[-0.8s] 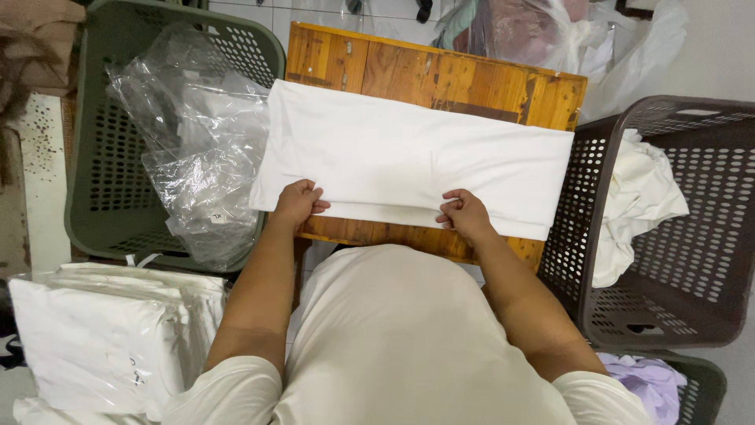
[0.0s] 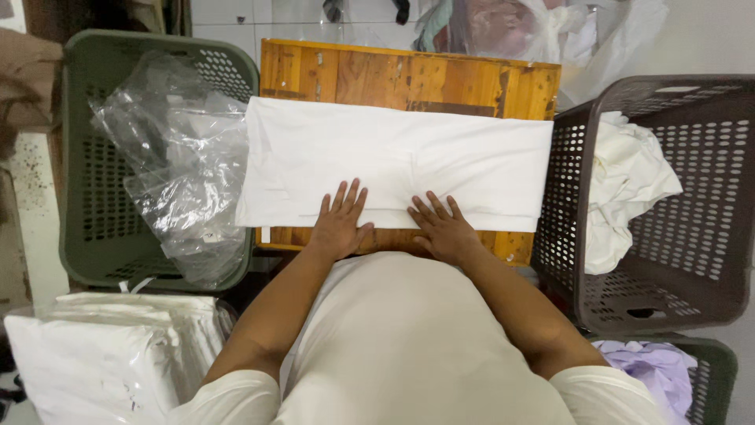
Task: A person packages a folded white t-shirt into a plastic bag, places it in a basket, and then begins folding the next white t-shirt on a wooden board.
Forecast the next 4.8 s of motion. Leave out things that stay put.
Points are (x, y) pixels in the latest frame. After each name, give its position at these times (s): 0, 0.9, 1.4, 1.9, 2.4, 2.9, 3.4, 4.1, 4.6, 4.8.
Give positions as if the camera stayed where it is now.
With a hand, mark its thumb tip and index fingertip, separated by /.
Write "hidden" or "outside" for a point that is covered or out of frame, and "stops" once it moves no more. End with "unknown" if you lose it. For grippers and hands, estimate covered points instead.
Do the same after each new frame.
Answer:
white t-shirt: (396, 165) (393, 174) (399, 173) (413, 170) (413, 174) (410, 168) (399, 170) (415, 165) (422, 162) (415, 163)
left hand: (372, 223)/(366, 192) (351, 193)/(345, 168) (306, 193)/(293, 163) (435, 219)/(428, 184) (389, 187)/(368, 161) (430, 194)/(417, 159) (479, 217)/(484, 201) (545, 150)/(540, 122) (552, 158)/(539, 120) (531, 145)/(533, 119)
right hand: (412, 239)/(410, 212) (493, 226)/(500, 202) (540, 210)/(541, 222) (553, 211)/(562, 222) (547, 217)/(561, 220) (532, 213)/(553, 192) (533, 143)/(550, 137) (551, 184)/(563, 170) (528, 188)/(528, 177) (546, 173)/(544, 162)

